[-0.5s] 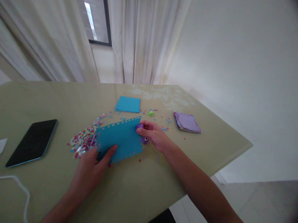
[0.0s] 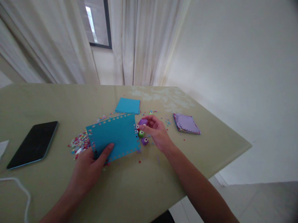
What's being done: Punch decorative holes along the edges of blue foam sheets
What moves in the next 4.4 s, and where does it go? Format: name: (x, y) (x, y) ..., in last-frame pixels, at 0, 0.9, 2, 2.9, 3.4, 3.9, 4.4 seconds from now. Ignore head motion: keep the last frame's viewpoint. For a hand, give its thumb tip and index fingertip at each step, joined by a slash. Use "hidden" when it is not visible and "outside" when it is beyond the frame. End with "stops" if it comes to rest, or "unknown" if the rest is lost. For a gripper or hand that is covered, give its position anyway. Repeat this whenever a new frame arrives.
blue sheet with punched edges: (115, 138) (115, 137) hidden (117, 141) (119, 142) stops
purple craft punch: (143, 123) (153, 143) stops
green craft punch: (151, 113) (151, 114) (143, 125) (143, 124) (140, 127) stops
right hand: (140, 127)/(141, 120) (151, 115)/(149, 110) (139, 130)/(142, 122) (138, 131)/(141, 122) (137, 130)/(137, 125) stops

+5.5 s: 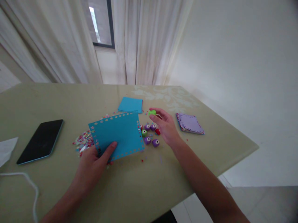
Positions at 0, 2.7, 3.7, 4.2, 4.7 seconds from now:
blue sheet with punched edges: (118, 136) hidden (38, 121) hidden hidden
green craft punch: (152, 113) (106, 151) stops
right hand: (149, 116)/(150, 110) (88, 158)/(85, 137) (95, 129)/(87, 132) (95, 138)/(91, 139) (138, 123)/(137, 120)

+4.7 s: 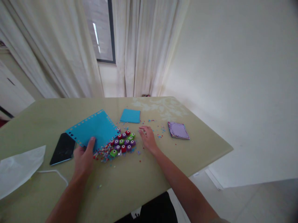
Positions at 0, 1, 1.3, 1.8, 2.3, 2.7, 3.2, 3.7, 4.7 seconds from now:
blue sheet with punched edges: hidden (122, 135) (122, 136) (127, 140) (127, 139) (128, 140) (129, 140) (130, 140) (125, 136)
green craft punch: (133, 136) (142, 129) (142, 127) (146, 125) (145, 126) (145, 125) (144, 126) (144, 128) (151, 123)
right hand: (137, 131)/(136, 128) (138, 130)/(137, 126) (142, 128)/(140, 126) (144, 128)/(144, 125) (144, 129)/(143, 126) (144, 128)/(144, 126) (143, 129)/(143, 126) (143, 129)/(143, 128) (147, 125)/(148, 122)

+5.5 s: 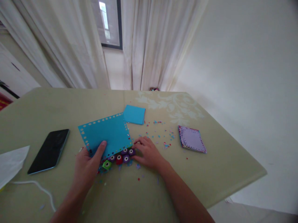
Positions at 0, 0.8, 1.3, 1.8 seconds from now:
blue sheet with punched edges: (106, 136) (123, 149) stops
purple craft punch: (132, 152) (147, 133) stops
left hand: (106, 142)/(105, 148) (120, 151)/(113, 161) (120, 152)/(115, 160) (120, 152)/(113, 162)
right hand: (131, 159)/(132, 150) (148, 134)/(149, 130) (147, 136)/(145, 131) (147, 135)/(146, 130)

